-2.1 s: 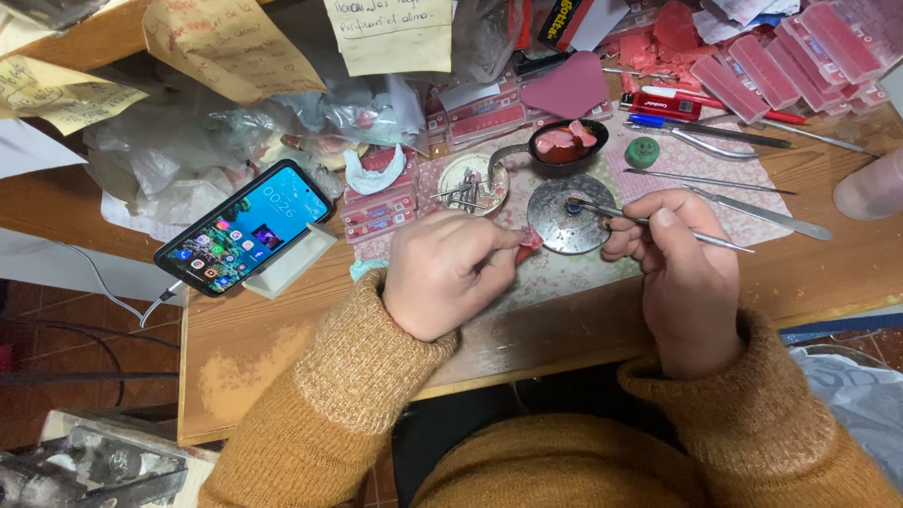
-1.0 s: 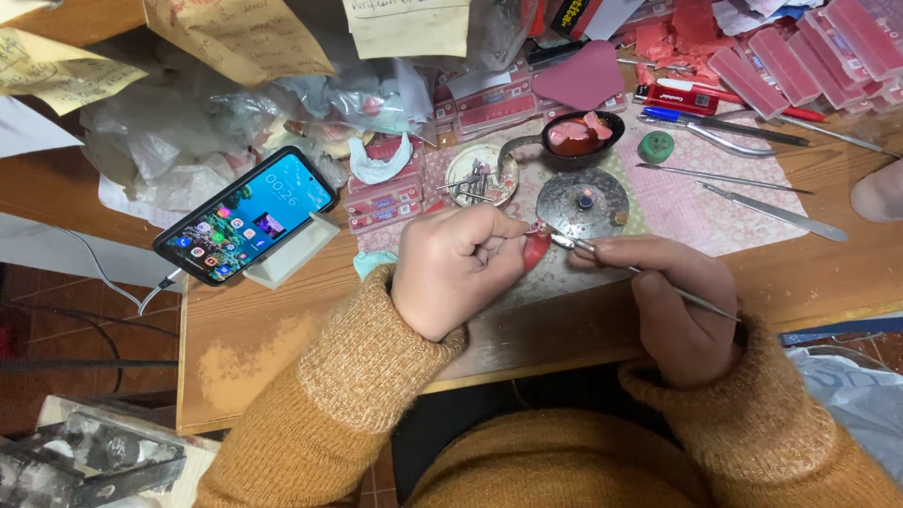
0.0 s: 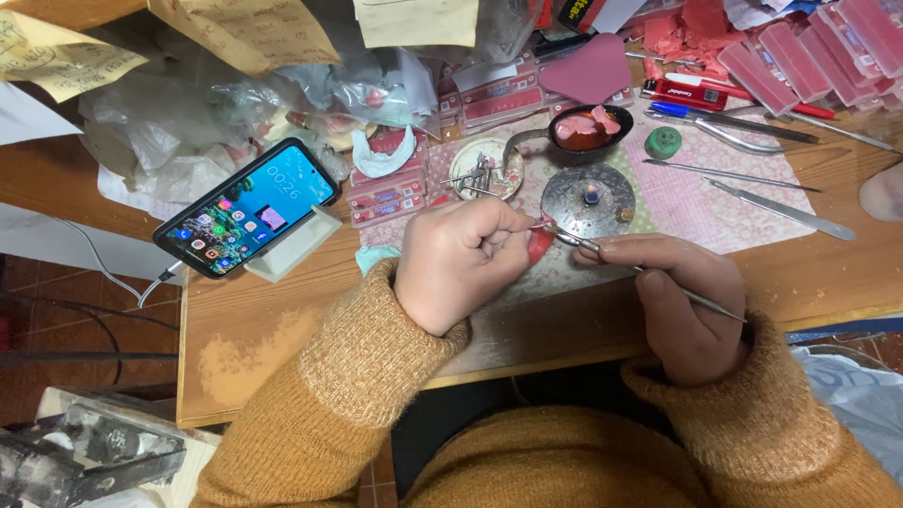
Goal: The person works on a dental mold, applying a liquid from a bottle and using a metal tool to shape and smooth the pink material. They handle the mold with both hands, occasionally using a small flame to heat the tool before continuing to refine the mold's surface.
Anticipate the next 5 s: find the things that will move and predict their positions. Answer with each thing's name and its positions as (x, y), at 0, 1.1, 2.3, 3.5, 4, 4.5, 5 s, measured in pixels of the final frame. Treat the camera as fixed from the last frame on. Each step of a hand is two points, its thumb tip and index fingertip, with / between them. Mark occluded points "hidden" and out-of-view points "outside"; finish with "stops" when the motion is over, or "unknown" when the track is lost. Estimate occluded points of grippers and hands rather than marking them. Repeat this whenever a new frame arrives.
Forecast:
left hand: (529, 233)/(516, 229) (545, 243)/(527, 236) (538, 242)/(526, 230) (539, 240)/(525, 231) (533, 235)/(527, 228) stops

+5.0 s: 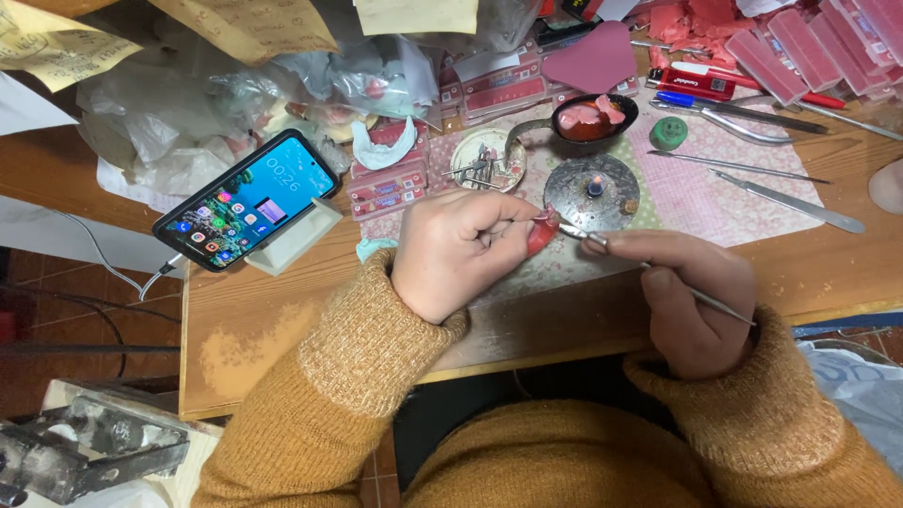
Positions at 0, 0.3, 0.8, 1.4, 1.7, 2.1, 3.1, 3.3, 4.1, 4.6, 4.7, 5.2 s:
metal wax spatula: (655, 270) (651, 277) (655, 264) (716, 157) (707, 167) (738, 184) (611, 228) (607, 231) (682, 207) stops
pink wax denture base: (540, 233) (538, 234) (541, 234) (541, 213) (539, 209) (538, 209) (565, 253) (558, 256) (530, 221) stops
left hand: (535, 225)/(529, 218) (536, 227)/(528, 217) (526, 223)/(525, 216) (516, 210)/(512, 197) (510, 205)/(507, 194) (506, 205)/(505, 195) (536, 266)/(560, 244) (534, 264)/(556, 253) (511, 226)/(522, 222) (517, 228)/(527, 220) stops
right hand: (655, 265)/(617, 247) (659, 269)/(616, 249) (657, 266)/(621, 240) (700, 152)/(680, 134) (689, 160)/(671, 143) (725, 175)/(698, 158) (585, 251)/(599, 234) (578, 254)/(591, 233) (682, 194)/(647, 189) (691, 194)/(656, 189) stops

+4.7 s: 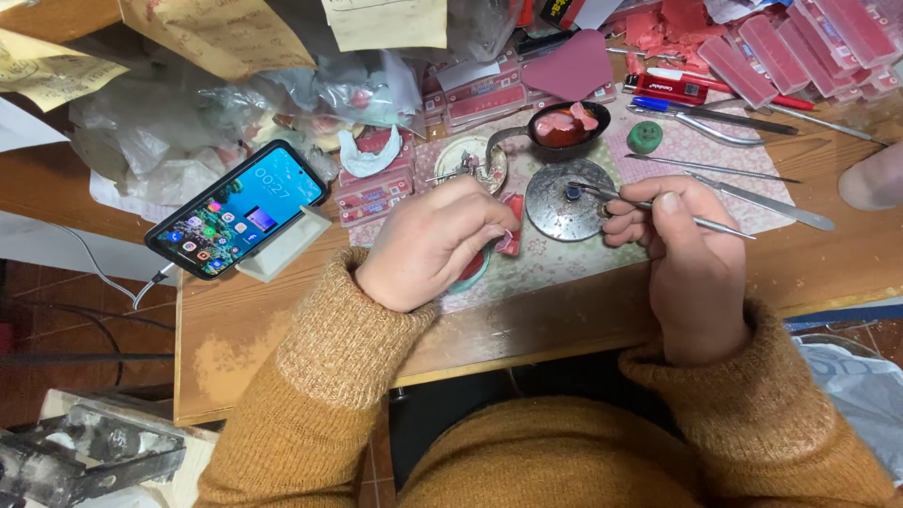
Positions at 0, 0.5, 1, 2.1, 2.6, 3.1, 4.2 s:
metal wax spatula: (665, 212) (662, 213) (662, 214) (621, 271) (619, 270) (623, 267) (631, 261)
pink wax denture base: (511, 224) (510, 227) (510, 228) (516, 230) (518, 235) (520, 238) (522, 241)
left hand: (498, 233)/(508, 225) (501, 235)/(508, 226) (503, 236)/(510, 226) (508, 239)/(512, 227) (509, 239)/(512, 229) (512, 241)/(516, 234) (518, 245)/(520, 238)
right hand: (666, 197)/(632, 193) (661, 202)/(632, 196) (662, 204)/(635, 197) (630, 272)/(593, 268) (625, 267)/(593, 267) (630, 263)/(596, 266) (643, 257)/(610, 267)

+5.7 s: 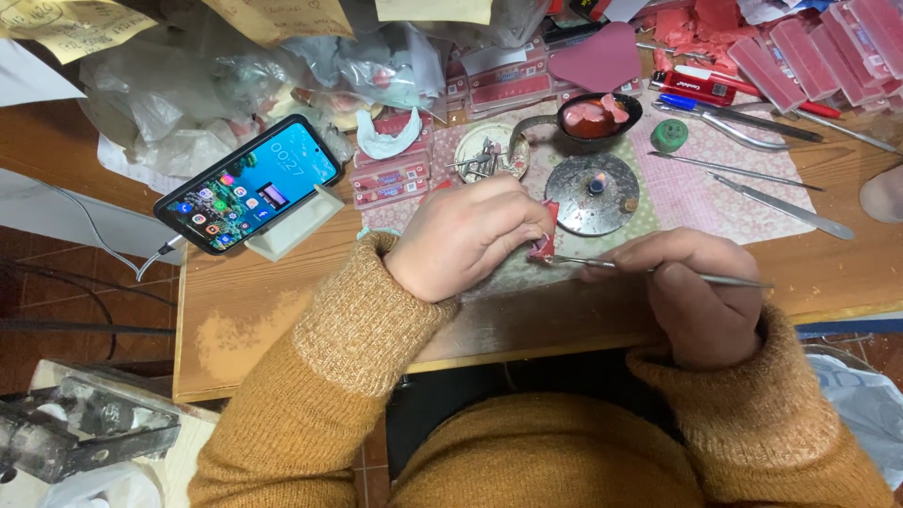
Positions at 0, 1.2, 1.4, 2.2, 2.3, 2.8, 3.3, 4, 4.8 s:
metal wax spatula: (653, 271) (651, 270) (645, 272) (653, 271) (658, 264) (654, 274) (663, 260) (735, 143) (688, 209)
pink wax denture base: (545, 234) (539, 243) (539, 243) (545, 234) (546, 233) (544, 232) (542, 231) (529, 201) (287, 273)
left hand: (541, 235)/(543, 226) (537, 233)/(544, 226) (537, 233)/(543, 225) (539, 232)/(544, 224) (539, 232)/(543, 224) (539, 231)/(541, 223) (535, 229)/(540, 221) (507, 206)/(512, 195) (256, 271)/(269, 266)
right hand: (671, 266)/(627, 267) (653, 273)/(624, 267) (647, 274)/(620, 267) (676, 266)/(625, 262) (675, 267)/(625, 261) (673, 271)/(624, 265) (673, 255)/(631, 249) (722, 136)/(693, 129) (685, 214)/(681, 204)

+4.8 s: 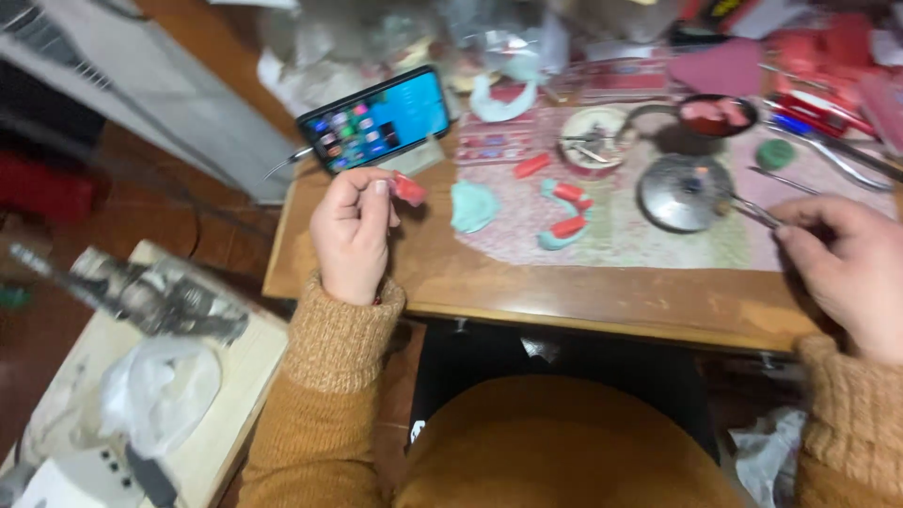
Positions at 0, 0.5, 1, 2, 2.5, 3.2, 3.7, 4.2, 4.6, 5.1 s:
metal wax spatula: (790, 229) (819, 230) stops
pink wax denture base: (408, 190) (502, 190) (502, 205) (490, 204) (551, 251) (523, 228) (546, 193) (553, 193) (550, 194) (517, 193)
teal full-palate dental cast: (474, 206) (474, 206) (474, 206) (482, 206) (550, 230) (509, 207) (531, 181) (533, 183) (531, 184) (509, 177)
plastic alcohol torch bottle: outside outside outside outside outside outside outside (607, 249) (611, 246) (600, 249)
left hand: (383, 181)/(394, 179) (477, 201)/(486, 191) (473, 219)/(487, 205) (495, 231)/(493, 196) (553, 274)/(544, 220) (528, 230)/(520, 195) (520, 192)/(537, 155) (511, 196)/(542, 152) (509, 198)/(537, 155) (518, 192)/(509, 156)
right hand: (785, 233)/(782, 223) (646, 257)/(642, 248) (641, 257)/(639, 249) (627, 263)/(620, 252) (548, 279)/(565, 217) outside outside (580, 290)/(611, 221) (581, 283)/(618, 220) (572, 281)/(611, 221)

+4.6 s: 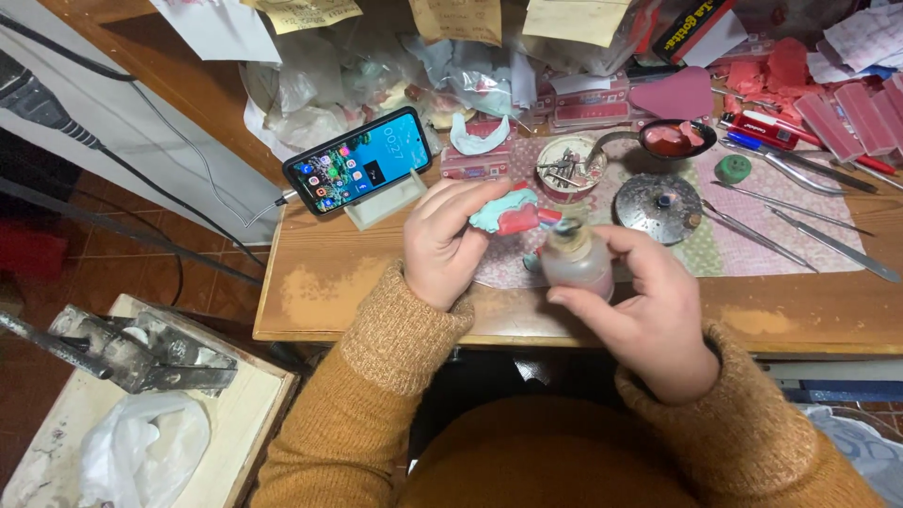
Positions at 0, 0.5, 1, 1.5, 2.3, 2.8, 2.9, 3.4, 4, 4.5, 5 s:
pink wax denture base: (518, 219) (488, 220) (480, 228) (469, 210) (489, 208) (485, 213) (481, 214) (469, 221) (471, 216) (463, 208) (482, 216)
teal full-palate dental cast: (499, 210) (480, 205) (481, 212) (482, 205) (486, 227) (493, 230) (490, 229) (484, 228) (486, 229) (477, 225) (494, 230)
plastic alcohol torch bottle: (576, 262) (566, 266) (560, 264) (556, 263) (548, 243) (528, 267) (529, 280) (524, 279) (535, 258) (580, 256) hidden
left hand: (480, 225)/(503, 184) (489, 218)/(478, 186) (490, 226)/(469, 197) (477, 224)/(455, 166) (493, 255)/(463, 176) (496, 260)/(462, 183) (495, 260)/(462, 185) (494, 256)/(448, 191) (499, 260)/(450, 189) (490, 260)/(447, 188) (475, 266)/(459, 187)
right hand: (554, 299)/(582, 238) (545, 298)/(575, 240) (534, 296)/(567, 234) (532, 295)/(565, 237) (520, 273)/(565, 215) (512, 299)/(544, 236) (512, 309)/(543, 248) (506, 314)/(535, 252) (514, 290)/(549, 230) (561, 282)/(602, 231) (869, 239)/outside

